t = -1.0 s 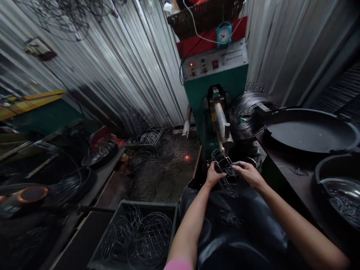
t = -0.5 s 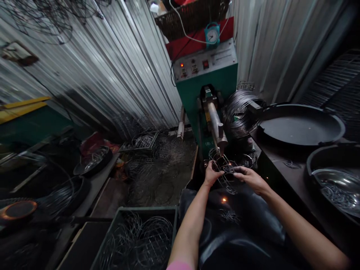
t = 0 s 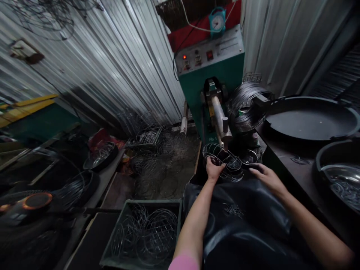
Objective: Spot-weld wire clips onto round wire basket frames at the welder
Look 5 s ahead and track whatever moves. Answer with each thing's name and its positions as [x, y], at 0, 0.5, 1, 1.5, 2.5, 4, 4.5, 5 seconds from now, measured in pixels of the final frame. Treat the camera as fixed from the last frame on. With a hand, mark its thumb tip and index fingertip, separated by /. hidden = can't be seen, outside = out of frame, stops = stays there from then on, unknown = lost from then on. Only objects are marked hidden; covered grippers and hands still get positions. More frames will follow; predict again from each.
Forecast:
round wire basket: [223, 161] [217, 165] [222, 171] [219, 172] [216, 176] [227, 164] [226, 162] [231, 167]
pliers: hidden outside outside [301, 218] [240, 205] hidden hidden hidden
left hand: [225, 165]/[215, 160] [222, 168]/[211, 169] [223, 174]/[213, 173] [223, 175]/[211, 175] [219, 179]/[211, 180] [225, 166]/[218, 160] [226, 164]/[218, 158] [228, 166]/[221, 161]
right hand: [251, 170]/[249, 167] outside unknown

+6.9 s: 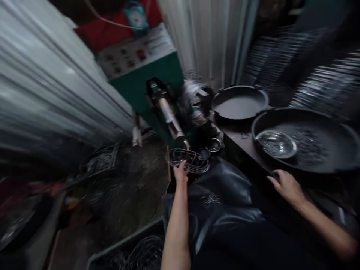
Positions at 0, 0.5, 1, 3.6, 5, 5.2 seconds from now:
round wire basket: [188, 160] [193, 165] [184, 168] [194, 163] stops
left hand: [186, 161]/[182, 164] [187, 165]/[182, 170] [185, 168]/[177, 175] [189, 161]/[187, 162] unknown

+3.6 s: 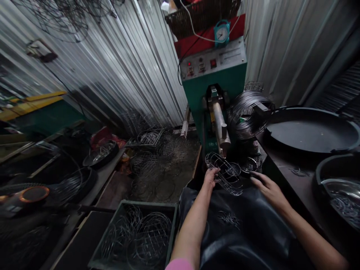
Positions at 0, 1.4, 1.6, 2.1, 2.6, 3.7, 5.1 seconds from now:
right hand: [254, 181]/[250, 176] [230, 165]/[230, 166] [236, 176]/[234, 174] [237, 179]/[236, 182] [232, 173]/[233, 176] [236, 177]/[235, 179] [232, 169]/[233, 171]

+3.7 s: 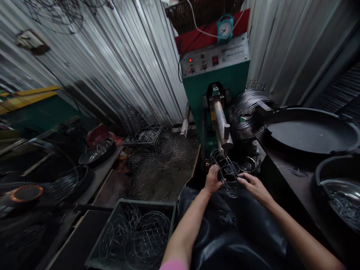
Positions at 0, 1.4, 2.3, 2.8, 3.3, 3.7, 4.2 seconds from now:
left hand: [226, 179]/[223, 168] [228, 174]/[220, 162] [226, 170]/[219, 160] [225, 170]/[219, 162] [223, 167]/[220, 163] [222, 164]/[221, 165] [223, 169]/[223, 169]
right hand: [237, 178]/[236, 179] [233, 170]/[234, 171] [232, 167]/[233, 169] [237, 174]/[236, 175] [233, 167]/[232, 168] [231, 165]/[231, 166] [238, 178]/[238, 179]

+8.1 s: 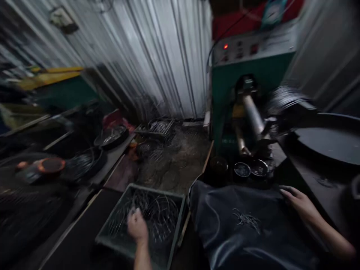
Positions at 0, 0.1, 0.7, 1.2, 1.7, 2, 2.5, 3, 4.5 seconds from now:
round wire grid frame: [155, 215] [157, 214] [255, 201] [286, 209] [292, 211] [280, 209] [286, 213] [291, 212] [257, 167]
thin wire ring: hidden hidden [289, 109] [322, 148] [337, 162] [293, 200] [298, 213] [298, 208] [257, 161]
left hand: [137, 209]/[142, 210] [133, 204]/[138, 204] [226, 182]/[227, 188] [252, 183]/[250, 194] [263, 189]/[255, 197] [245, 183]/[256, 196] [249, 182]/[252, 193] [250, 180]/[254, 187] [245, 168]/[244, 163]
right hand: [283, 187]/[282, 188] [289, 179]/[287, 178] [300, 100]/[301, 103] [336, 152]/[326, 149] [351, 172]/[343, 168] [302, 217]/[287, 212] [319, 258]/[307, 250] [315, 244]/[305, 240] [265, 161]/[264, 163]

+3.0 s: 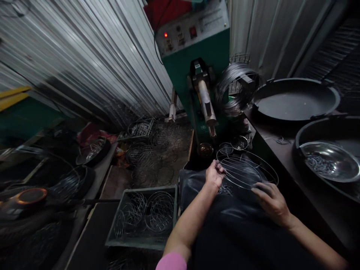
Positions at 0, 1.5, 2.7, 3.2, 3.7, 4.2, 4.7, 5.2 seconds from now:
round wire grid frame: [243, 173] [218, 144] [218, 141] [217, 142] [218, 144] [219, 144] [220, 144] [218, 148]
thin wire ring: [248, 168] [217, 139] [217, 137] [216, 137] [218, 139] [219, 140] [220, 141] [218, 143]
left hand: [215, 157]/[218, 162] [210, 148]/[208, 144] [208, 143]/[208, 142] [209, 143]/[207, 141] [214, 152]/[211, 144] [233, 154]/[223, 144] [234, 149]/[227, 147] [222, 150]/[214, 149]
right hand: [258, 191]/[251, 190] [221, 138]/[222, 139] [220, 134]/[221, 136] [220, 134]/[221, 136] [237, 139]/[236, 139] [237, 140]/[234, 141] [239, 143]/[236, 143] [233, 146]/[230, 146]

